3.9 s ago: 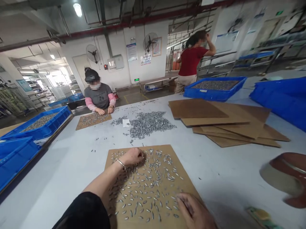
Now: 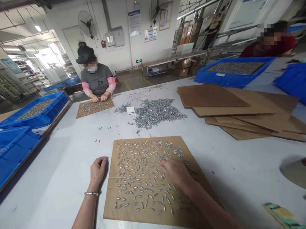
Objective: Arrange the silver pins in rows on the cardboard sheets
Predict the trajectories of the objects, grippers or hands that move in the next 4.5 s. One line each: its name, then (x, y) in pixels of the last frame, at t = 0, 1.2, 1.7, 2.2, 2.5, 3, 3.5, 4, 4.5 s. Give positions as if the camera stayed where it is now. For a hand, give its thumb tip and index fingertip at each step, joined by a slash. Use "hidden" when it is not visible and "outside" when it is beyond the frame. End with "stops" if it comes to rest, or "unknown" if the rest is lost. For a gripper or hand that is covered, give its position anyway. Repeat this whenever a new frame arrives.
small bunch of silver pins: (178, 151) (178, 151) (178, 151) (178, 151) (178, 151) (180, 151) (174, 144) (169, 140) (169, 129)
left hand: (106, 159)/(107, 159) (107, 159)/(108, 159) (107, 159)/(108, 160) (107, 159)/(109, 160) (106, 159)/(108, 160) (106, 158)/(106, 159) (130, 149)/(131, 151) (141, 144)/(142, 148) (150, 141)/(153, 142)
right hand: (164, 165)/(165, 170) (159, 163)/(157, 166) (159, 166)/(159, 171) (163, 164)/(162, 168) (178, 158)/(178, 160) (185, 154)/(182, 158) (176, 144)/(172, 146) (169, 142)/(165, 142) (167, 135)/(162, 136)

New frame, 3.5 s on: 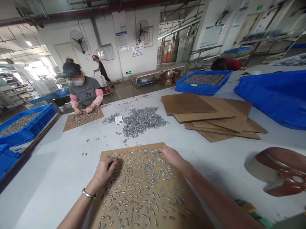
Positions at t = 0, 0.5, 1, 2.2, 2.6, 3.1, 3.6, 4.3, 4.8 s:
small bunch of silver pins: (160, 152) (155, 148) (154, 137) (159, 139) (155, 136) (158, 138) stops
left hand: (116, 161)/(118, 163) (128, 155)/(129, 159) (137, 150)/(140, 151) (134, 143)/(137, 143) (139, 146)/(141, 148) (144, 149)/(149, 150) (143, 151)/(145, 152) (145, 150)/(145, 150) (141, 150)/(143, 151)
right hand: (162, 152)/(159, 154) (156, 151)/(152, 151) (154, 144)/(150, 144) (150, 149)/(146, 149) (154, 142)/(153, 143) (161, 150)/(156, 149) (151, 151)/(149, 151) (152, 149)/(150, 150) (151, 152)/(151, 154)

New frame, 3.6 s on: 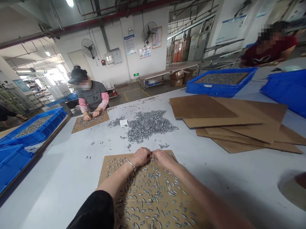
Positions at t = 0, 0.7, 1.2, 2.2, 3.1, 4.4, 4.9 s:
left hand: (148, 158)/(150, 159) (150, 157)/(150, 157) (145, 156)/(147, 158) (151, 161)/(152, 164) (140, 155)/(142, 157) (143, 150)/(145, 153) (143, 148)/(146, 152)
right hand: (156, 159)/(154, 159) (157, 156)/(155, 157) (157, 159)/(156, 162) (162, 159)/(160, 160) (151, 160)/(151, 162) unknown

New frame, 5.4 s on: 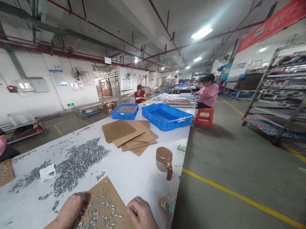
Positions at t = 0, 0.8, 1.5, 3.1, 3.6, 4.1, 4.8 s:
left hand: (79, 202)/(82, 208) (83, 210)/(86, 213) unknown
right hand: (131, 210)/(130, 215) (131, 213)/(130, 217) (111, 202)/(108, 206) (109, 190)/(108, 192) stops

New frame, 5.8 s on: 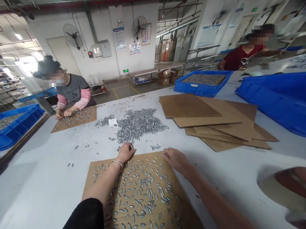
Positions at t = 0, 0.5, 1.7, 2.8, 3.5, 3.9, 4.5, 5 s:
left hand: (134, 150)/(133, 150) (146, 156)/(147, 158) (146, 159)/(148, 162) (145, 168)/(145, 170) (144, 169)/(146, 171) (145, 169)/(147, 172) (145, 167)/(146, 170) (144, 164)/(145, 166)
right hand: (166, 154)/(164, 157) (163, 157)/(162, 160) (164, 163)/(162, 165) (167, 172)/(166, 176) (164, 171)/(163, 175) (164, 170)/(163, 174) (160, 170)/(157, 173) (156, 165)/(154, 166)

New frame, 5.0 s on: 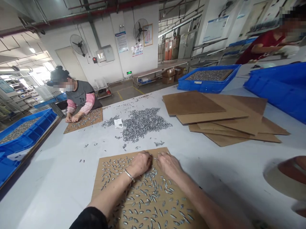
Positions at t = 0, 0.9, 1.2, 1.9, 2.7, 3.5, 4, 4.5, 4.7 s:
left hand: (148, 159)/(149, 161) (115, 163)/(116, 167) (97, 170)/(98, 174) (88, 178)/(87, 181) (90, 178)/(89, 180) (89, 180)/(89, 180) (88, 181)/(89, 181) unknown
right hand: (160, 160)/(159, 162) (157, 164)/(157, 168) (158, 165)/(158, 168) (158, 151)/(154, 153) (163, 167)/(164, 171) (161, 167)/(160, 171) unknown

